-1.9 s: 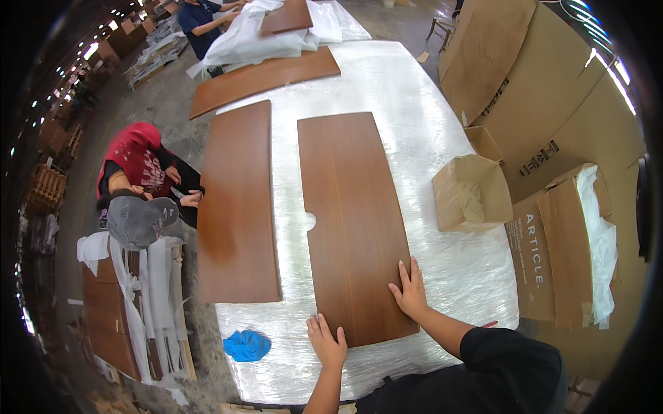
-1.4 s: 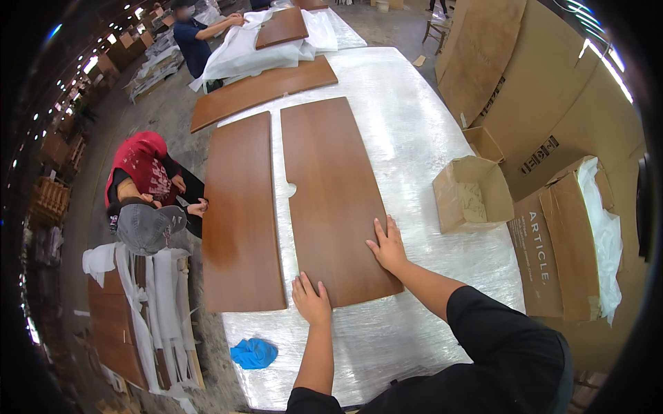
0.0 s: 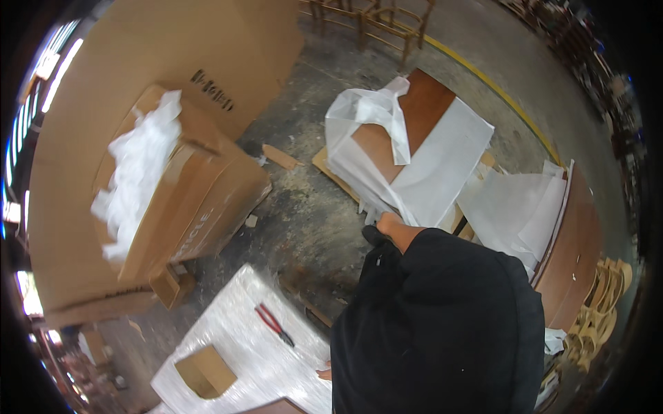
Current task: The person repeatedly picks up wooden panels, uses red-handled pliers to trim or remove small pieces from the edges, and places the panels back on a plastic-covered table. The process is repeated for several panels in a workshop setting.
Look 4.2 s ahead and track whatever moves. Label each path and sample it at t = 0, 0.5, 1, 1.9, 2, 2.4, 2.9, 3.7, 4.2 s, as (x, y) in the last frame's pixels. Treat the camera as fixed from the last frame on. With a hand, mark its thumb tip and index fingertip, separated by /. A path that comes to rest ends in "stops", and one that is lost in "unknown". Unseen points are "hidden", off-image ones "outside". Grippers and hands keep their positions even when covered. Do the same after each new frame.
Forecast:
notched brown wooden panel: (404, 124) (404, 124) (404, 124) (382, 131) (382, 131) (386, 131) (386, 130) (418, 139) (343, 313)
left hand: (319, 363)/(310, 369) (359, 223)/(358, 223) (330, 164)/(323, 163) (342, 154)/(333, 153) (342, 156)/(333, 155) (341, 158)/(333, 159) (343, 150)/(334, 155) (395, 195)/(381, 195) (380, 409)/(367, 412)
right hand: (377, 220)/(381, 220) (357, 238)/(359, 241) (391, 214)/(390, 214) (388, 191)/(387, 201) (389, 189)/(387, 200) (388, 189)/(387, 199) (395, 184)/(392, 199) (440, 173)/(423, 179) (339, 219)/(333, 231)

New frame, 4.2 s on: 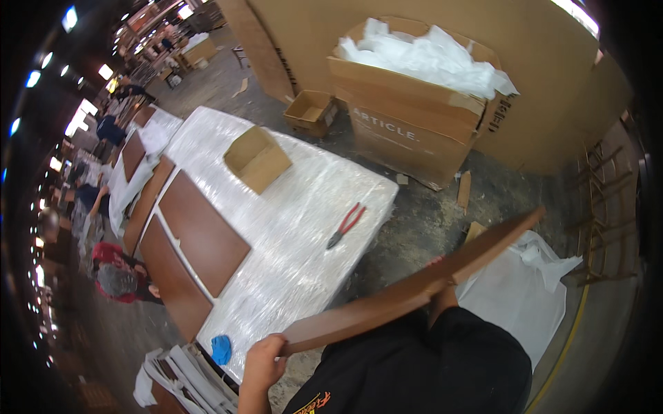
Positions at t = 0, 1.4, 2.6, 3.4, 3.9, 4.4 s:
notched brown wooden panel: (414, 290) (231, 196) (182, 249) (180, 252) (185, 245) (193, 237)
red-handled pliers: (345, 227) (346, 230) (276, 234) (268, 232) (271, 233) (275, 237)
left hand: (290, 356)/(286, 345) (256, 258)/(244, 263) (260, 254)/(248, 261) stops
right hand: (449, 262)/(440, 259) (363, 231)/(358, 222) (298, 236)/(301, 229) (296, 223)/(290, 221) (291, 239)/(296, 230) (292, 245)/(303, 239)

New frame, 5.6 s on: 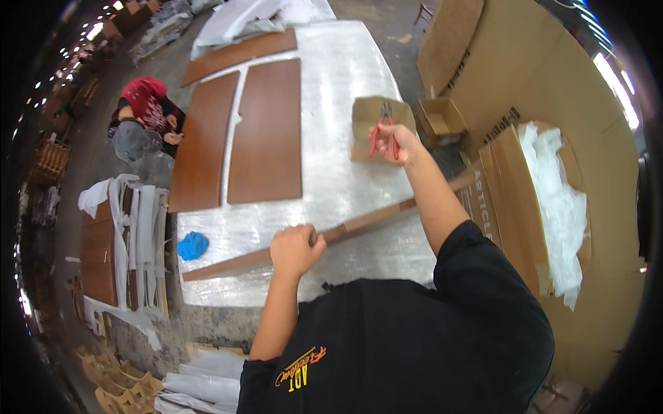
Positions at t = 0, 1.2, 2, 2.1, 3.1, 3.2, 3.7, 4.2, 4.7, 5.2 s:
notched brown wooden panel: (337, 234) (335, 243) (332, 247) (332, 247) (339, 234) (338, 233) (339, 236) (340, 228) (340, 234) (333, 239)
red-handled pliers: (385, 130) (361, 269) (356, 272) (356, 272) (367, 245) (387, 208) (382, 130) (401, 160) (366, 258) (365, 259)
left hand: (320, 238)/(309, 242) (332, 245)/(318, 243) (330, 246)/(316, 247) (330, 246)/(316, 247) (324, 236)/(313, 236) (324, 234)/(312, 235) (350, 238)/(344, 232) (347, 230)/(343, 230) (339, 216)/(344, 211) (336, 217)/(342, 212)
right hand: (382, 126)/(375, 133) (354, 277)/(355, 280) (348, 273)/(351, 292) (347, 274)/(349, 293) (372, 246)/(367, 275) (390, 193)/(378, 219) (380, 120)/(374, 129) (401, 161)/(391, 177) (365, 268)/(369, 280) (360, 260)/(362, 277)

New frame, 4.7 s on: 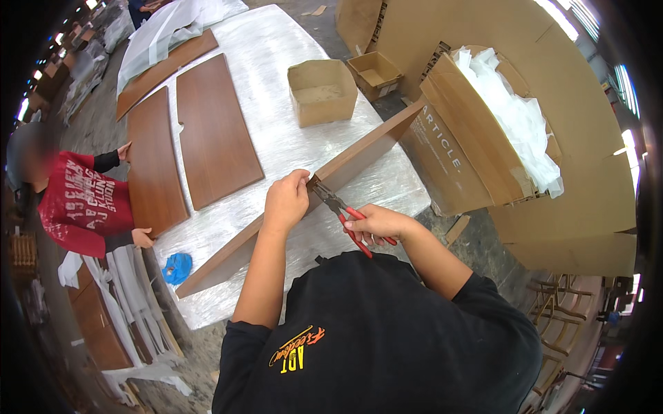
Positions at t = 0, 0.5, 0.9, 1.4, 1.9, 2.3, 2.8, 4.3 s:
notched brown wooden panel: (217, 128) (217, 128) (217, 128) (217, 128) (217, 128) (217, 128) (217, 128) (179, 164)
notched brown wooden panel: (311, 197) (306, 204) (304, 215) (291, 230) (304, 200) (291, 230) (308, 225) (342, 259)
red-handled pliers: (344, 212) (345, 210) (336, 231) (330, 244) (343, 96) (307, 106) (456, 106) hidden
left hand: (304, 180)/(306, 174) (301, 182)/(305, 175) (296, 204)/(301, 196) (280, 223)/(287, 215) (310, 203)/(305, 196) (310, 227)/(298, 214) (317, 241)/(309, 229) (221, 187)/(194, 188)
right hand: (347, 222)/(355, 233) (339, 216)/(347, 232) (335, 230)/(336, 255) (331, 244)/(340, 268) (339, 86)/(336, 106) (305, 97)/(304, 104) (456, 108)/(451, 110) (433, 192)/(424, 196)

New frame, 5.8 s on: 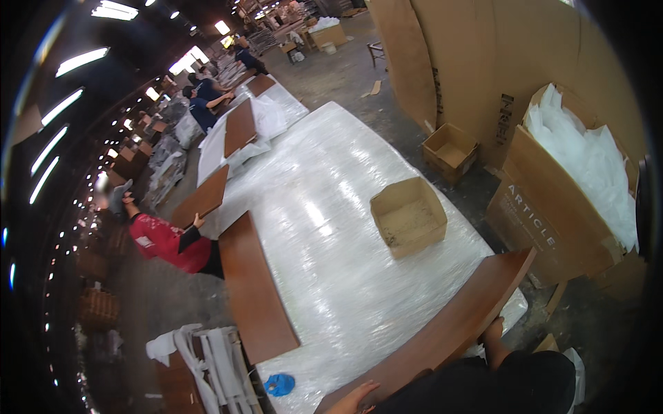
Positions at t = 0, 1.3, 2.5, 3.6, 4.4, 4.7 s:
notched brown wooden panel: (440, 336) (307, 326) (330, 268) (313, 263) hidden hidden
left hand: (380, 397)/(378, 380) (337, 375)/(326, 368) (312, 298)/(311, 305) (369, 350)/(352, 342) (409, 330)/(406, 317) (507, 375)/(508, 370)
right hand: (484, 316)/(491, 322) (96, 27)/outside (363, 262)/(375, 264) (408, 334)/(415, 335) outside outside

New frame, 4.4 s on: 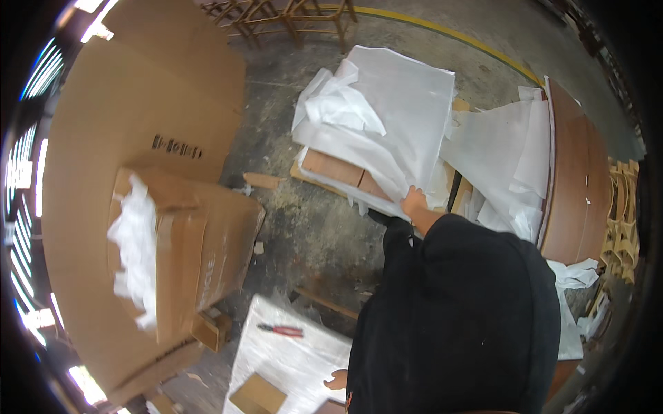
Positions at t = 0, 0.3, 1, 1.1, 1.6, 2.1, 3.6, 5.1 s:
white foam wrapping sheets: (378, 124) (376, 110) (377, 111) (386, 115) (497, 167) (500, 169) (500, 169) hidden
notched brown wooden panel: (375, 187) (375, 187) (375, 187) (375, 187) (375, 187) (409, 153) (412, 147) (366, 229)
left hand: (327, 375)/(320, 382) (320, 277)/(317, 273) (395, 169)/(393, 168) (431, 182)/(431, 177) (374, 194)/(373, 194) (350, 199)/(354, 204) (354, 198)/(358, 203) (404, 379)/(383, 376)
right hand: (403, 202)/(412, 190) (372, 167)/(380, 144) (397, 154)/(394, 147) (385, 145)/(380, 133) (481, 188)/(483, 188) (436, 174)/(436, 181) (424, 181)/(432, 194) (349, 170)/(341, 182)

